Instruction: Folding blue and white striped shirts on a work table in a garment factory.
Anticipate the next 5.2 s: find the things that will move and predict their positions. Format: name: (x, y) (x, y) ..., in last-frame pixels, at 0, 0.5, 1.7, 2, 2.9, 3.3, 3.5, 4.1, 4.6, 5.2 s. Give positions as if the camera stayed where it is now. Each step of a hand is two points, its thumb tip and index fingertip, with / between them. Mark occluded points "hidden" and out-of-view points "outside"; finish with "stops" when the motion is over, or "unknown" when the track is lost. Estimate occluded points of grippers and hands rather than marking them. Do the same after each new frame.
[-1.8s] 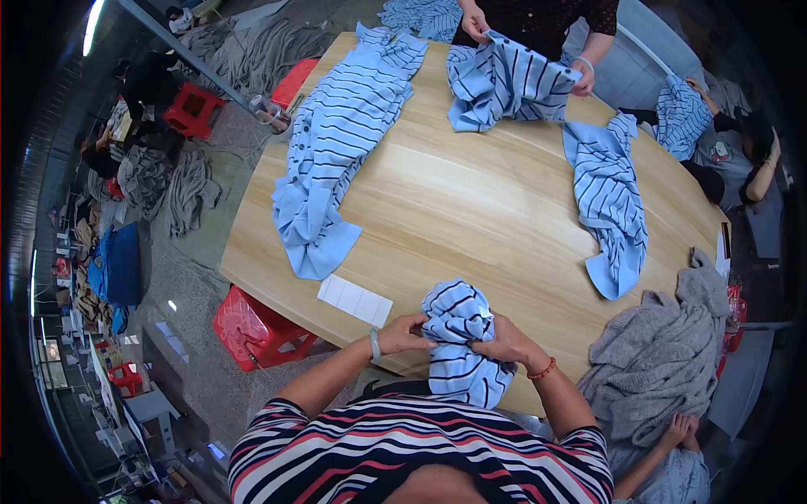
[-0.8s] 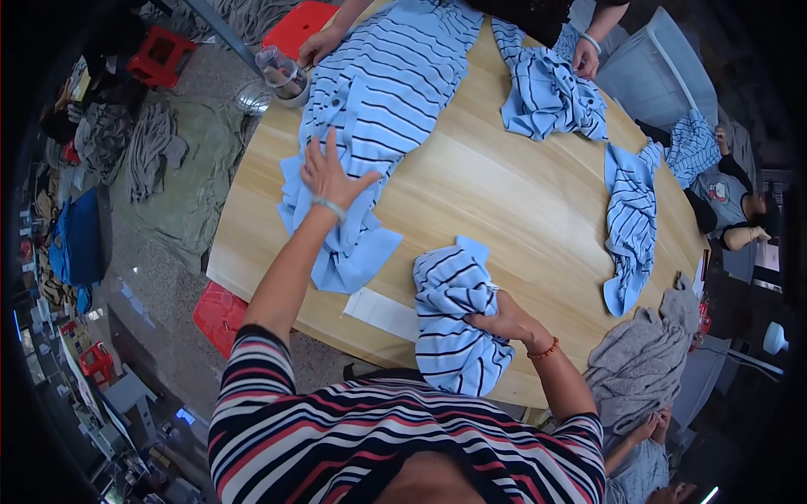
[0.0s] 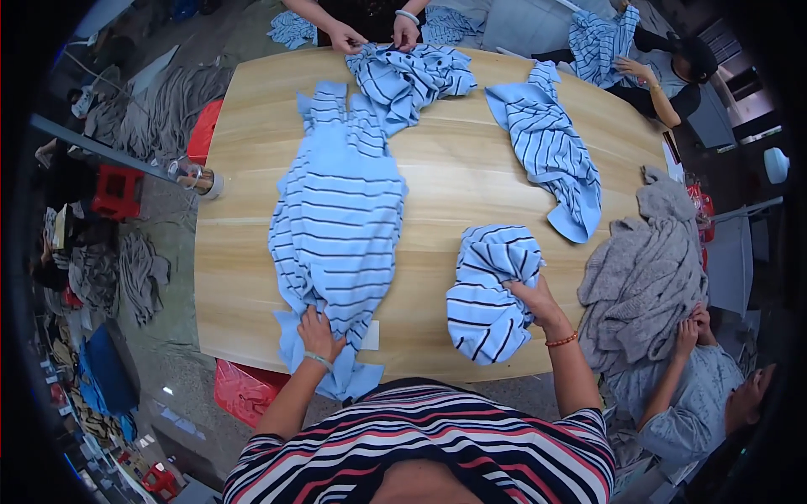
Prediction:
bundled blue striped shirt: (493, 292) (534, 285) hidden hidden hidden hidden hidden hidden hidden hidden
stack of blue striped collared shirts: (338, 227) (411, 296) (434, 298) (423, 303) (411, 302) (413, 295) (413, 295) (401, 296) stops
left hand: (342, 337)/(321, 311) (326, 355)/(354, 351) (437, 297)/(428, 266) (447, 293)/(437, 261) (418, 314)/(418, 300) (417, 310)/(418, 303) (412, 307)/(414, 304) (327, 320)/(296, 306) (287, 309)/(262, 294) (290, 311)/(269, 296)
right hand: (506, 284)/(502, 271) (550, 280)/(546, 262) (509, 209)/(500, 177) (479, 320)/(481, 277) (426, 311)/(419, 299) (427, 318)/(426, 314) (427, 316)/(427, 313) (392, 286)/(393, 238) (201, 185)/(193, 153) (206, 156)/(208, 154)

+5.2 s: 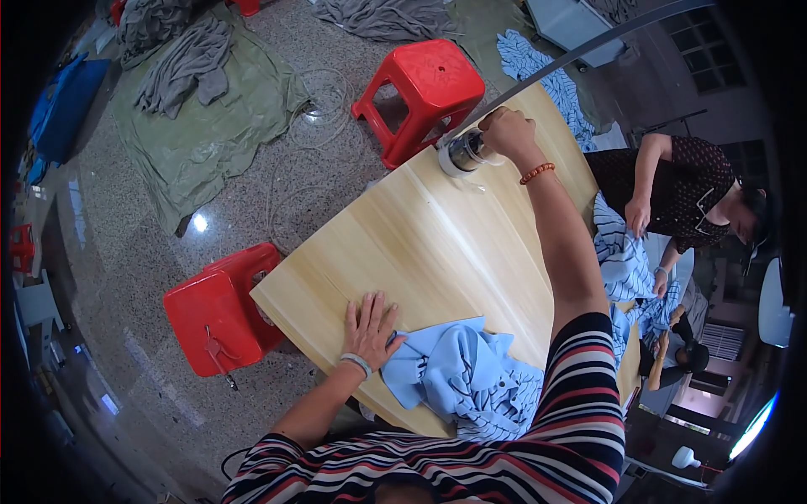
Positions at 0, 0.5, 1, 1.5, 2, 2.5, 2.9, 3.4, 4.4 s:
small thin metal tool: hidden (499, 138) (575, 405) (504, 414) (497, 429) (486, 419) (490, 439) (484, 431) (478, 443)
left hand: (404, 339)/(394, 307) (400, 339)/(393, 309) (388, 322)/(387, 303) (483, 408)/(497, 395) (485, 396)/(481, 393) (488, 411)/(490, 409) (472, 396)/(467, 389) (476, 397)/(474, 393) (462, 394)/(459, 388)
right hand: (490, 133)/(486, 127) (519, 134)/(513, 125) (578, 409)/(578, 403) (506, 419)/(501, 415) (496, 430)/(496, 424) (485, 424)/(486, 417) (492, 446)/(488, 439) (486, 433)/(485, 426) (481, 445)/(476, 439)

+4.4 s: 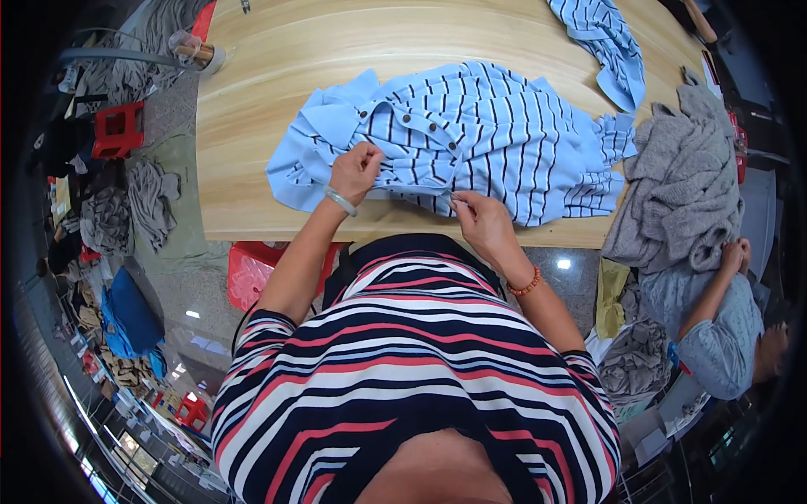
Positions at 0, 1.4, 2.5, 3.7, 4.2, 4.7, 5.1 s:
small thin metal tool: (455, 200) (396, 176) (400, 185) (392, 186) (378, 183) (394, 169) (425, 183)
left hand: (383, 162)/(380, 159) (386, 175)/(385, 174) (352, 170)/(356, 170) (346, 167)/(349, 164) (349, 167)/(353, 163) (351, 183)/(352, 178) (331, 174)/(339, 168)
right hand: (456, 201)/(454, 198) (398, 183)/(401, 178) (402, 192)/(402, 182) (393, 191)/(393, 182) (378, 186)/(379, 177) (392, 172)/(395, 169) (425, 186)/(425, 186)

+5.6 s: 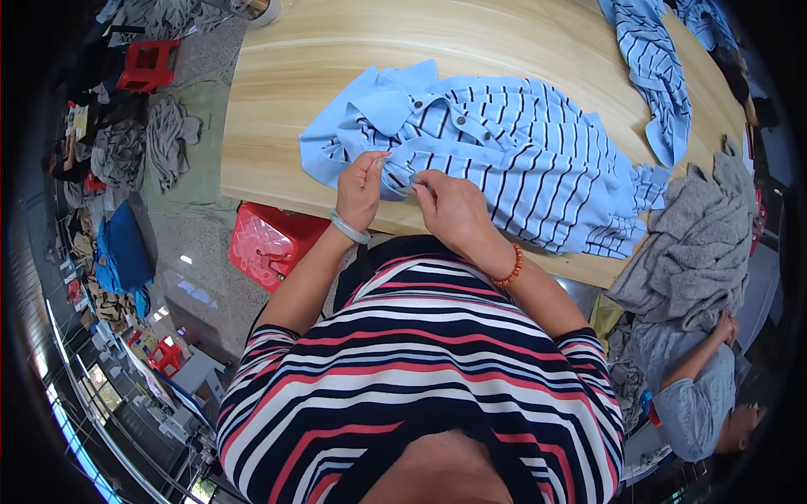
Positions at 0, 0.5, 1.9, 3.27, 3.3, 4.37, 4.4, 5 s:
stack of blue striped collared shirts: (484, 155) (497, 154) (476, 159) (551, 123) (556, 120) (487, 147) (481, 149) (494, 164)
small thin metal tool: (415, 184) (404, 176) (500, 179) hidden hidden (548, 194) (542, 201) (529, 171)
left hand: (381, 162)/(390, 159) (382, 170)/(385, 150) (372, 164)/(370, 144) (398, 9)/outside (380, 6)/outside (313, 136)/(312, 133) (306, 166)/(306, 165) (465, 156)/(463, 145)
right hand: (418, 188)/(420, 182) (408, 179)/(409, 179) (506, 184)/(513, 173) (626, 151)/(629, 139) (623, 159)/(627, 148) (549, 185)/(553, 172) (544, 201)/(547, 189) (529, 176)/(535, 161)

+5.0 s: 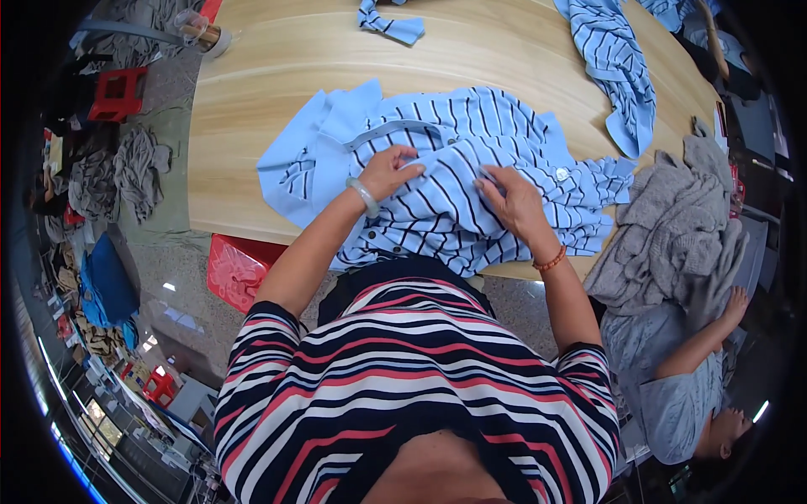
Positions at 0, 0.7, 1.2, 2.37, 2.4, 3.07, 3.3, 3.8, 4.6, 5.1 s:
small thin metal tool: (483, 180) (458, 168) (466, 185) hidden hidden (429, 188) (423, 186) (434, 198) (421, 211) (403, 209)
left hand: (418, 171)/(417, 160) (440, 166)/(440, 165) (435, 161)/(436, 158) (422, 164)/(419, 161) (415, 162)/(411, 159) (402, 171)/(404, 169) (403, 174)/(405, 173) (399, 193)/(398, 193) (384, 198)/(386, 192) (380, 195)/(379, 197)
right hand: (484, 186)/(489, 170) (468, 177)/(467, 159) (471, 192)/(468, 180) (478, 198)/(477, 187) (483, 204)/(482, 192) (435, 196)/(435, 183) (427, 192)/(427, 180) (441, 202)/(443, 192) (426, 219)/(426, 204) (407, 217)/(406, 202)

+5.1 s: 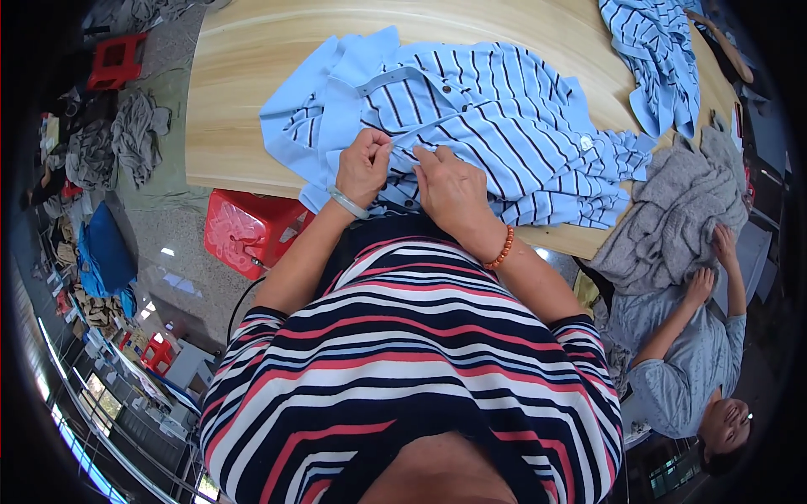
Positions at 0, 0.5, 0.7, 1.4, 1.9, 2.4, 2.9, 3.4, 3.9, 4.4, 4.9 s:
stack of blue striped collared shirts: (456, 129) (452, 121) (455, 121) (450, 126) (443, 128) (440, 131) (443, 133) (445, 130) (443, 131) (447, 132) (443, 122)
small thin metal tool: (415, 160) (408, 146) (415, 149) (424, 159) (389, 158) (387, 157) (379, 153) (373, 152) (400, 178) (390, 171) (397, 165)
left hand: (390, 146)/(388, 148) (399, 144)/(396, 140) (399, 150)/(395, 142) (358, 137)/(366, 133) (356, 146)/(361, 145) (354, 144)/(358, 145) (357, 152)/(356, 147) (367, 161)/(370, 159) (339, 153)/(341, 152) (356, 156)/(361, 150) (383, 147)/(383, 149)
right hand: (419, 169)/(418, 152) (412, 153)/(409, 140) (419, 149)/(418, 137) (429, 167)/(429, 150) (395, 168)/(393, 153) (396, 166)/(395, 152) (387, 163)/(387, 146) (381, 159)/(381, 145) (413, 187)/(412, 173) (399, 180)/(397, 163) (403, 170)/(399, 156)

